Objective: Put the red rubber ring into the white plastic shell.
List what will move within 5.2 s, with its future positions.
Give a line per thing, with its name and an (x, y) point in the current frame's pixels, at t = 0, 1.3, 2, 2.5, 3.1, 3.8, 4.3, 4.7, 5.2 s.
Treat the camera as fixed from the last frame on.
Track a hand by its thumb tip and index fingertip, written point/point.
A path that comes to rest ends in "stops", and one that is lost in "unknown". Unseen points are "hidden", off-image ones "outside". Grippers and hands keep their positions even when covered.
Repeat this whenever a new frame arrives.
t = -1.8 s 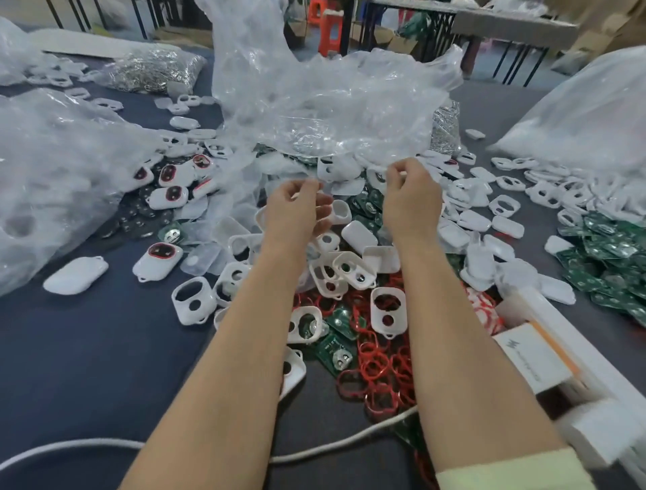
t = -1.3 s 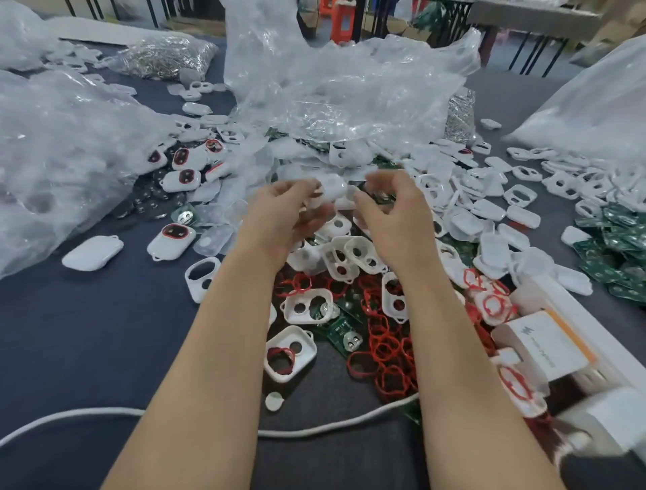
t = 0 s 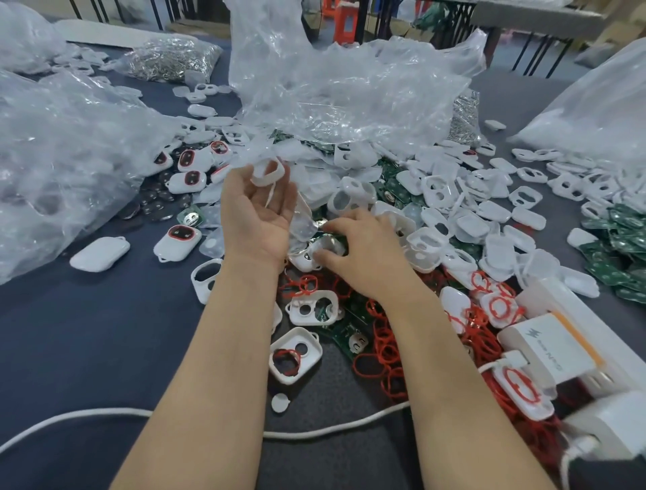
white plastic shell: (268, 177) (325, 184) (338, 186) (347, 190) (363, 192) (367, 194) (362, 199) (366, 201) (377, 197)
red rubber ring: hidden hidden (385, 193) (354, 200) (365, 200) (370, 203) (365, 208) (368, 210) hidden
left hand: (260, 167)/(271, 163) (322, 188)/(323, 182) (335, 190)/(340, 188) (351, 198)/(343, 190) (352, 193)/(362, 195) (362, 196)/(369, 197) (359, 201)/(360, 203) (364, 199)/(356, 202) (377, 205)/(368, 212)
right hand: (313, 249)/(321, 225) (329, 271)/(326, 252) (376, 188)/(367, 183) (374, 207)/(368, 163) (374, 188)/(383, 192) (379, 192)/(383, 200) (374, 198)/(372, 193) (374, 201)/(374, 201) (378, 207)/(377, 205)

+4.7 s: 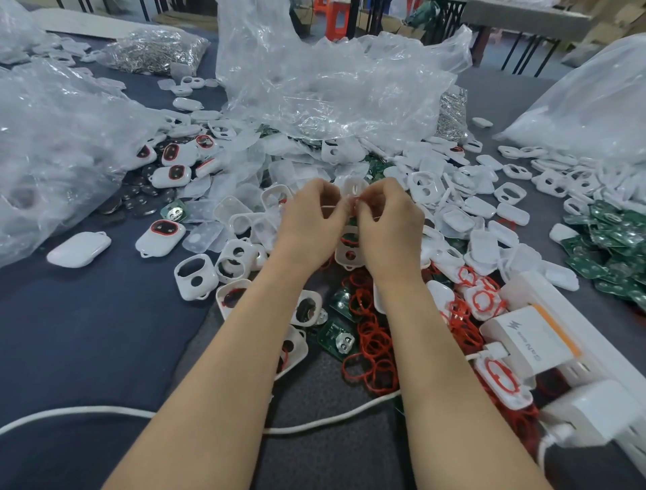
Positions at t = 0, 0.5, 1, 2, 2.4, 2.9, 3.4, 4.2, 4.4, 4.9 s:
white plastic shell: (352, 196) (363, 192) (369, 188) (354, 184) (348, 191) (345, 190) (341, 193) stops
left hand: (351, 193)/(342, 197) (363, 200)/(354, 206) (358, 195)/(358, 199) (354, 193)/(346, 191) (338, 192)/(341, 193) (343, 194)/(341, 194) (335, 195)/(336, 197) (331, 196)/(331, 195) (330, 195)/(332, 195) (335, 195)/(337, 197)
right hand: (360, 196)/(360, 196) (364, 202)/(364, 199) (357, 200)/(352, 203) (368, 186)/(370, 190) (368, 185)/(369, 188) (363, 190)/(362, 194) (358, 192)/(358, 197) (358, 191)/(357, 195) (358, 189)/(357, 195) (352, 199)/(350, 204)

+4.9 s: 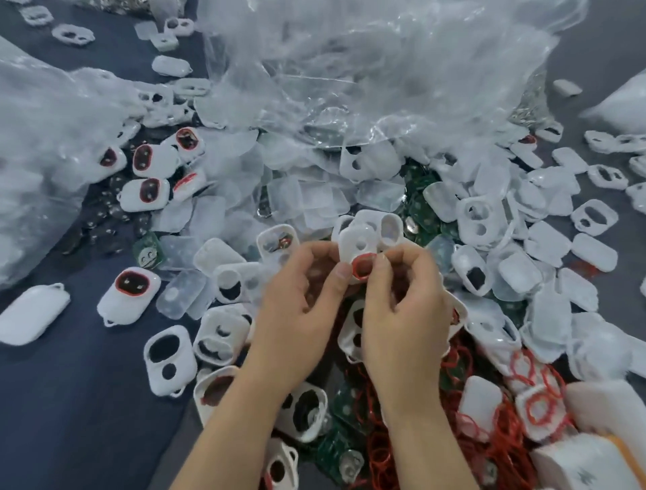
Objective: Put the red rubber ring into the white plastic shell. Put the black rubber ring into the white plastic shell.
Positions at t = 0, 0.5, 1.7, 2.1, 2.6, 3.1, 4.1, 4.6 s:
white plastic shell: (358, 252) (362, 251) (341, 250) (344, 250) (336, 248) (316, 253) (102, 176) outside
red rubber ring: (363, 266) (366, 262) (343, 260) (347, 262) (341, 258) (315, 263) (107, 170) hidden
left hand: (352, 263)/(356, 253) (350, 251)/(353, 256) (325, 245)/(328, 251) (334, 251)/(335, 253) (335, 253)/(326, 253) (300, 265)/(299, 252) (96, 173)/(98, 166) outside
right hand: (377, 252)/(373, 260) (387, 249)/(384, 250) (362, 247)/(360, 249) (368, 247)/(365, 251) (359, 246)/(362, 251) (327, 259)/(316, 260) (215, 193)/(196, 182) (126, 204)/(129, 205)

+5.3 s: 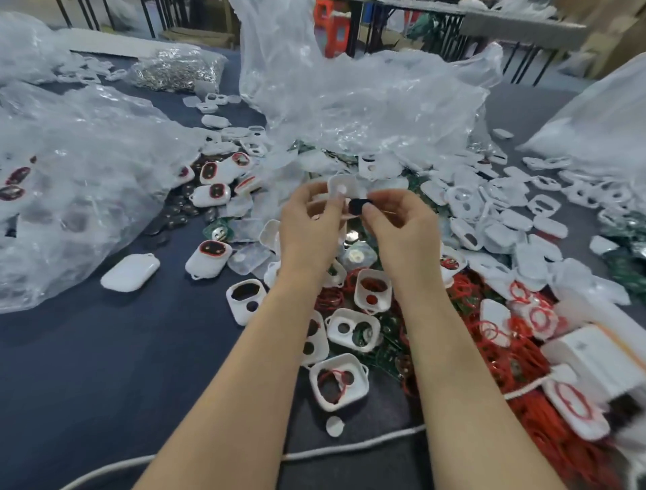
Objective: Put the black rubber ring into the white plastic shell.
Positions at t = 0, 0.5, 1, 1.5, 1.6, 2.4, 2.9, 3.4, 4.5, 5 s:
white plastic shell: (343, 195) (360, 201) (361, 201) (367, 198) (373, 197) (361, 209) (374, 210) (337, 187) (197, 148) (235, 153)
red rubber ring: hidden hidden hidden hidden hidden (362, 198) (379, 198) hidden hidden hidden
black oval rubber insert: (358, 206) (360, 212) (361, 212) (363, 207) (367, 200) (362, 199) (379, 198) (335, 196) (203, 157) (242, 164)
left hand: (340, 185)/(337, 187) (351, 204)/(357, 197) (354, 201)/(356, 196) (353, 206)/(365, 191) (346, 192)/(360, 185) (351, 199)/(356, 186) (361, 217)/(376, 192) (331, 190)/(336, 188) (203, 155)/(191, 150) (240, 159)/(232, 154)
right hand: (364, 205)/(366, 195) (368, 201)/(366, 197) (367, 204)/(370, 201) (366, 204)/(371, 198) (373, 198)/(379, 196) (370, 203)/(373, 193) (380, 204)/(379, 195) (344, 196)/(340, 194) (320, 196)/(306, 183) (273, 308)/(266, 295)

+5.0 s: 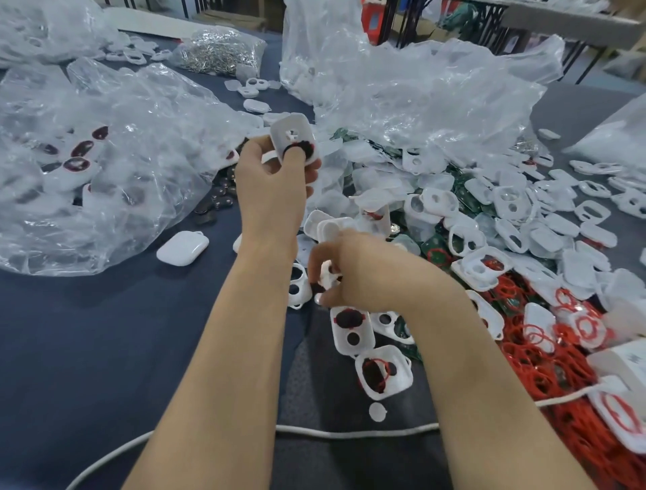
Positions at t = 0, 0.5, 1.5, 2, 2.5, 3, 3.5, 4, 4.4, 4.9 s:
white plastic shell: (293, 139) (353, 153) (400, 197) (400, 202) (407, 204) (411, 206) (405, 203) stops
black oval rubber insert: (299, 151) (356, 163) (394, 205) (392, 202) (398, 203) (402, 206) (398, 198) stops
small round white button: (319, 298) (356, 261) (435, 185) (406, 198) hidden hidden hidden hidden hidden hidden
left hand: (296, 145)/(291, 140) (357, 159)/(349, 150) (398, 205)/(405, 177) (391, 200)/(397, 186) (393, 199)/(405, 182) (401, 206)/(407, 190) (399, 192)/(402, 193) (401, 198)/(407, 196) stops
right hand: (315, 294)/(308, 280) (387, 206)/(394, 204) (439, 185)/(437, 176) (420, 196)/(415, 191) (420, 199)/(429, 185) (424, 199)/(423, 190) (417, 202)/(419, 188) (409, 200)/(416, 196) (408, 205)/(409, 199) (415, 206)/(413, 194)

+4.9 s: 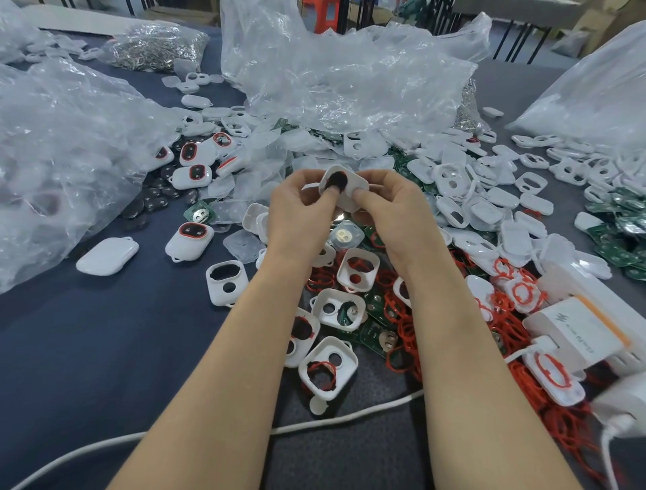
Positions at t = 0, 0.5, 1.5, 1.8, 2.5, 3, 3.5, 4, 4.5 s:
white plastic shell: (343, 188) (342, 186) (330, 188) (340, 189) (344, 188) (341, 185) stops
left hand: (338, 186)/(337, 180) (336, 184)/(337, 178) (326, 182)/(331, 176) (341, 189)/(336, 176) (341, 195)/(343, 178) (349, 196)/(343, 183) (350, 198)/(344, 185) (347, 196)/(347, 182) (344, 189)/(344, 180)
right hand: (354, 189)/(350, 177) (354, 183)/(352, 178) (344, 185)/(345, 183) (347, 190)/(354, 191) (357, 195)/(359, 194) (358, 185)/(358, 180) (349, 187)/(349, 184) (348, 183)/(361, 174) (345, 188)/(360, 177)

